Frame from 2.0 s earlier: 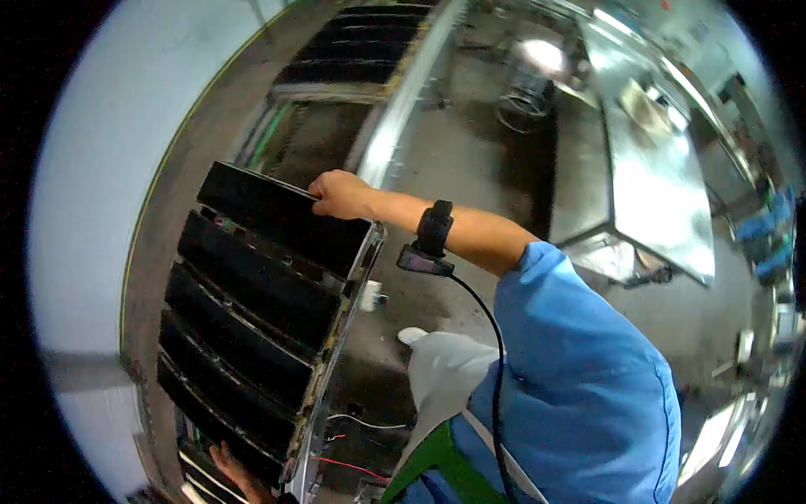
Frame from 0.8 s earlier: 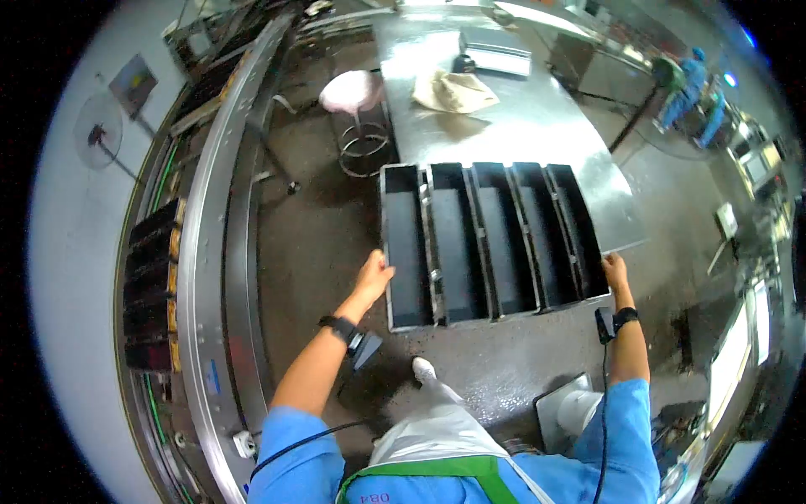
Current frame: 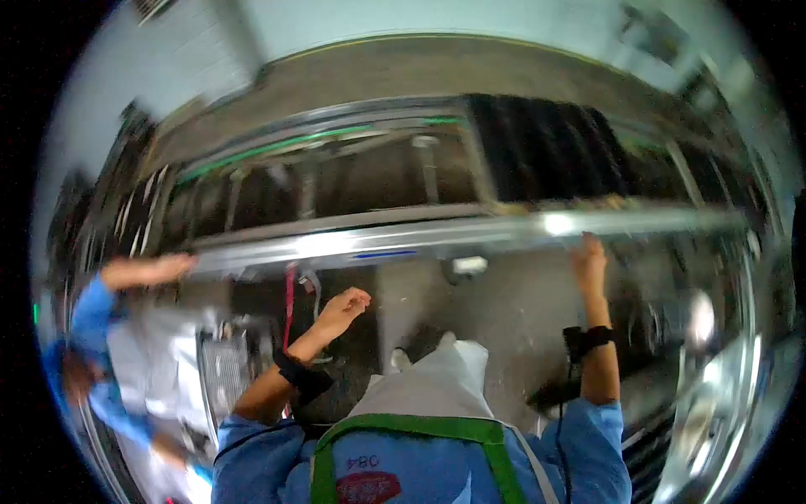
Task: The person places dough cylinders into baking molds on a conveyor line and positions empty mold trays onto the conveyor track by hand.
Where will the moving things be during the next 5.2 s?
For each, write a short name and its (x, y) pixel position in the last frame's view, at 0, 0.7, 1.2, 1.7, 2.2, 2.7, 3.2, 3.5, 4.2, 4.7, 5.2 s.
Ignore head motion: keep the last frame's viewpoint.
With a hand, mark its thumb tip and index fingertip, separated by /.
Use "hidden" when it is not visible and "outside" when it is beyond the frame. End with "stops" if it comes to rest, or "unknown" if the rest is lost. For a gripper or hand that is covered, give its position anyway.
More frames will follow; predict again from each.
black five-slot baking tray: (544, 151) (411, 156) (298, 155) (270, 153) (255, 167) (261, 177) (270, 182) (260, 186) (261, 179) (258, 164) (257, 158)
pale dough cylinder: hidden hidden hidden outside outside outside (142, 269) (251, 174) (249, 183) (259, 180) (259, 180)
left hand: (364, 303)/(367, 299) (265, 402)/(257, 395) (265, 499)/(264, 503) outside outside outside (125, 276)/(132, 256) (234, 222)/(237, 217) (250, 239)/(245, 246) (234, 437)/(229, 436) outside
right hand: (578, 251)/(586, 236) (317, 229)/(331, 199) (274, 254)/(272, 228) (272, 237)/(272, 213) (268, 238)/(272, 224) (281, 249)/(288, 237) (293, 246)/(297, 233) (286, 240)/(289, 228) (275, 252)/(272, 240) (285, 244)/(285, 229) (285, 235)/(288, 218)

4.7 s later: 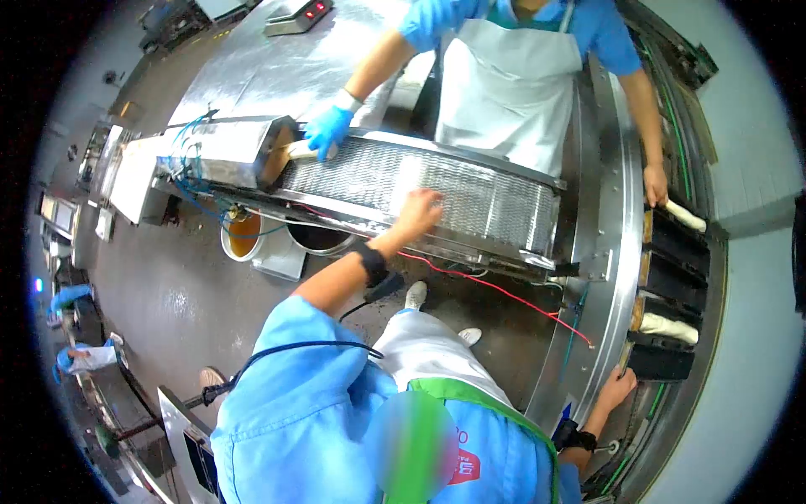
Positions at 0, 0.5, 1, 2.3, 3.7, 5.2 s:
black five-slot baking tray: (671, 287) (676, 288) (677, 296) (672, 305) (657, 286) (675, 271)
pale dough cylinder: hidden hidden hidden (314, 155) (676, 326) (676, 326)
left hand: (439, 210)/(439, 197) (322, 189)/(324, 184) (325, 174)/(322, 172) (333, 149)/(326, 142) (629, 340)/(633, 335) (402, 228)/(409, 221)
right hand: (617, 367)/(627, 368) (623, 366)/(633, 368) (620, 370)/(630, 373) (615, 381)/(623, 383) (620, 392)/(625, 392) (628, 341)/(641, 336)

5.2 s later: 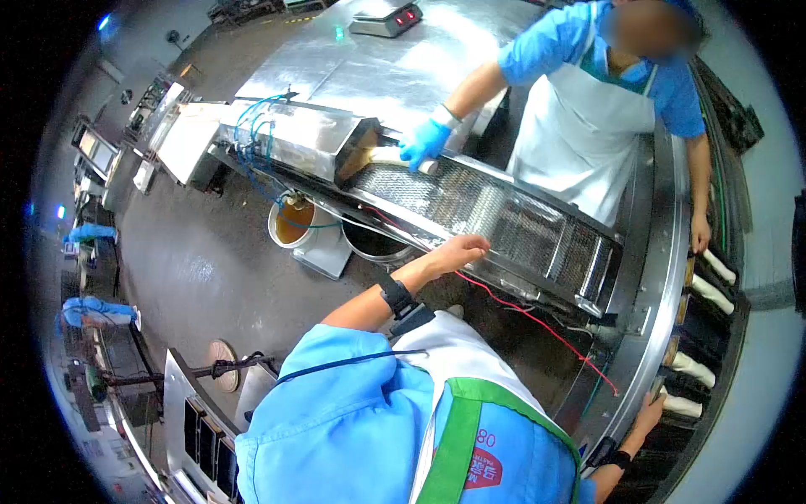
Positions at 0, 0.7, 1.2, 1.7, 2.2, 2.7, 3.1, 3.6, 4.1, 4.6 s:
black five-slot baking tray: (699, 334) (705, 320) (701, 312) (711, 258) stops
black five-slot baking tray: (657, 460) (657, 460) (657, 460) (660, 471) (675, 453) (683, 389) (691, 356) (702, 329) (743, 237) (743, 237)
black five-slot baking tray: outside outside outside outside outside outside outside outside (627, 466) (641, 442)
pale dough cylinder: hidden hidden hidden hidden hidden hidden hidden hidden (383, 146) (402, 159)
left hand: (480, 253)/(487, 248) (432, 225)/(435, 222) (443, 216)/(447, 212) (557, 254)/(560, 247) (598, 306)/(600, 301) (557, 277)/(560, 270) (502, 242)/(504, 234) (480, 236)/(482, 228) (430, 196)/(422, 176) (391, 150)/(373, 163)
right hand: (649, 393)/(661, 390) (658, 376)/(667, 380) (650, 384)/(665, 385) (587, 485)/(596, 499) (577, 501)/outside (612, 470)/(602, 479) (630, 443)/(618, 458) (637, 407)/(643, 420) (624, 411)/(645, 415) (614, 422)/(639, 424)

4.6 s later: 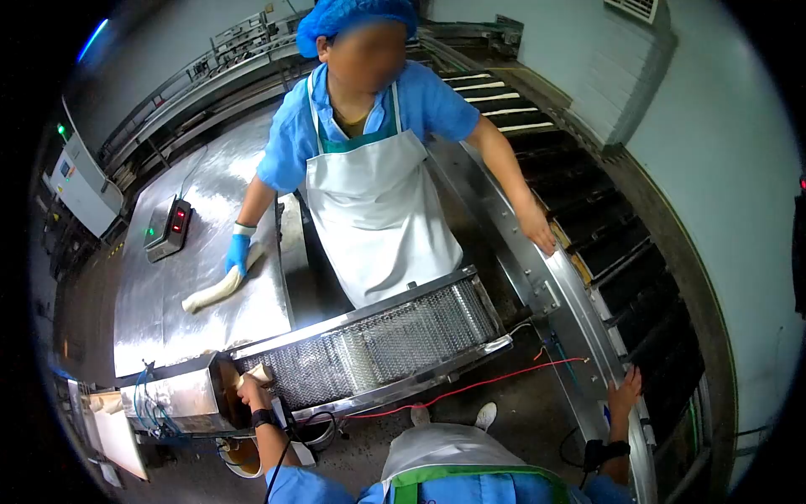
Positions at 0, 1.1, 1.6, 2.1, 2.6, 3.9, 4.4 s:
black five-slot baking tray: (655, 340) (644, 283) (636, 253) (630, 248) (622, 254) (612, 256) (616, 266)
pale dough cylinder: (257, 375) (621, 308) (660, 268) (661, 260) (636, 283) stops
left hand: (245, 370)/(245, 387) (581, 322)/(575, 284) (625, 287)/(630, 271) (632, 281)/(635, 277) (588, 327)/(593, 307) (287, 385)/(269, 387) (270, 390)/(255, 396)
right hand: (611, 386)/(633, 365) (629, 380)/(643, 368) (631, 359)/(638, 347) (634, 357)/(640, 346) (629, 362)/(637, 353) (623, 351)/(633, 344) (630, 356)/(640, 352)

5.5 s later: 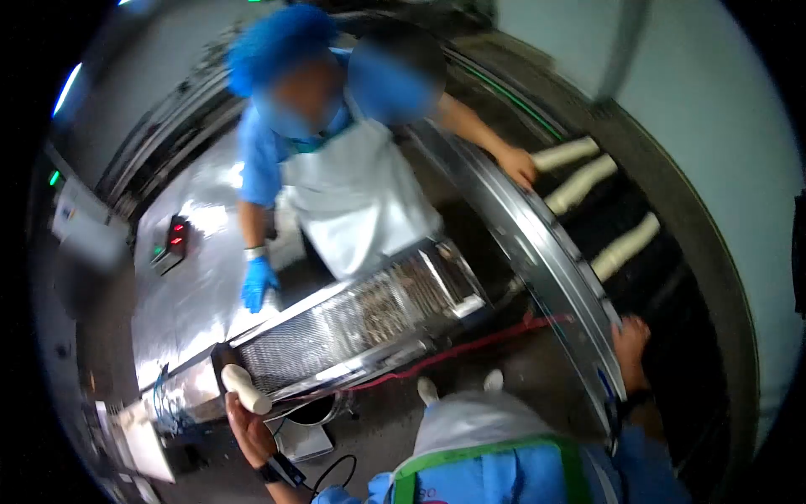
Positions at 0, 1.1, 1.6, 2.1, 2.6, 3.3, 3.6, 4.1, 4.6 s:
black five-slot baking tray: (607, 224) (613, 204) (585, 188) (586, 186) (585, 189) (572, 201) (557, 193) (485, 66) (485, 66)
pale dough cylinder: (246, 389) (657, 261) (638, 243) (630, 248) stops
pale dough cylinder: hidden hidden hidden hidden hidden hidden hidden (236, 375) (261, 360)
left hand: (239, 407)/(234, 390) (617, 289)/(627, 279) (613, 288)/(616, 284) (571, 302)/(581, 289) (392, 373)/(396, 359) (272, 375)/(261, 374) (256, 370)/(255, 378) (252, 366)/(256, 372) (245, 358)/(247, 357)
right hand: (616, 324)/(625, 319) (608, 313)/(615, 308) (607, 306)/(614, 292) (601, 301)/(608, 286) (601, 290)/(612, 272) (582, 316)/(596, 292) (575, 323)/(588, 299) (564, 319)/(577, 297) (550, 304)/(561, 281)

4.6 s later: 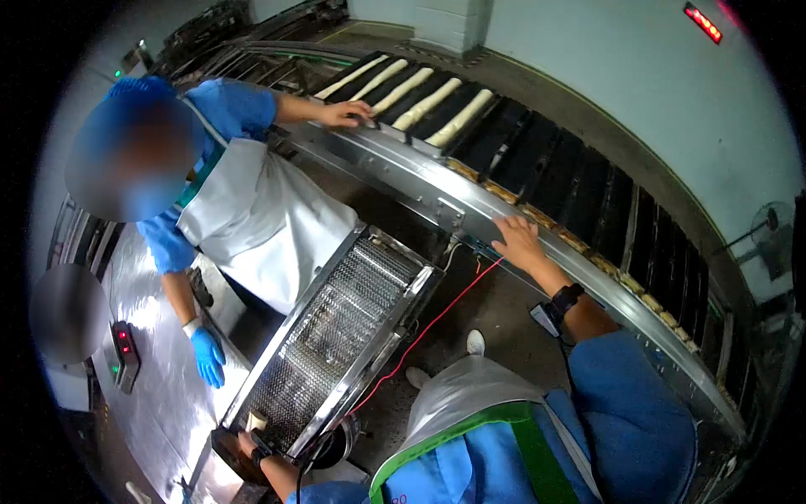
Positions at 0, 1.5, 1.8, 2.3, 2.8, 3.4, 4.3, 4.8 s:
black five-slot baking tray: (667, 271) (656, 231) (631, 231) (617, 223) (635, 230) (628, 241) (636, 241) (631, 230)
pale dough cylinder: (256, 422) (634, 188) (615, 178) (590, 168) stops
left hand: (241, 428)/(242, 427) (584, 223)/(589, 213) (567, 231)/(565, 227) (462, 323)/(455, 309) (371, 432)/(359, 420) (338, 470)/(323, 464) (332, 468)/(318, 458) (296, 469)/(287, 477)
right hand: (495, 244)/(495, 219) (646, 292)/(654, 273) (652, 304)/(661, 288) (633, 290)/(647, 275) (636, 296)/(652, 278) (639, 317)/(650, 303) (629, 315)/(641, 303) (635, 315)/(643, 306)

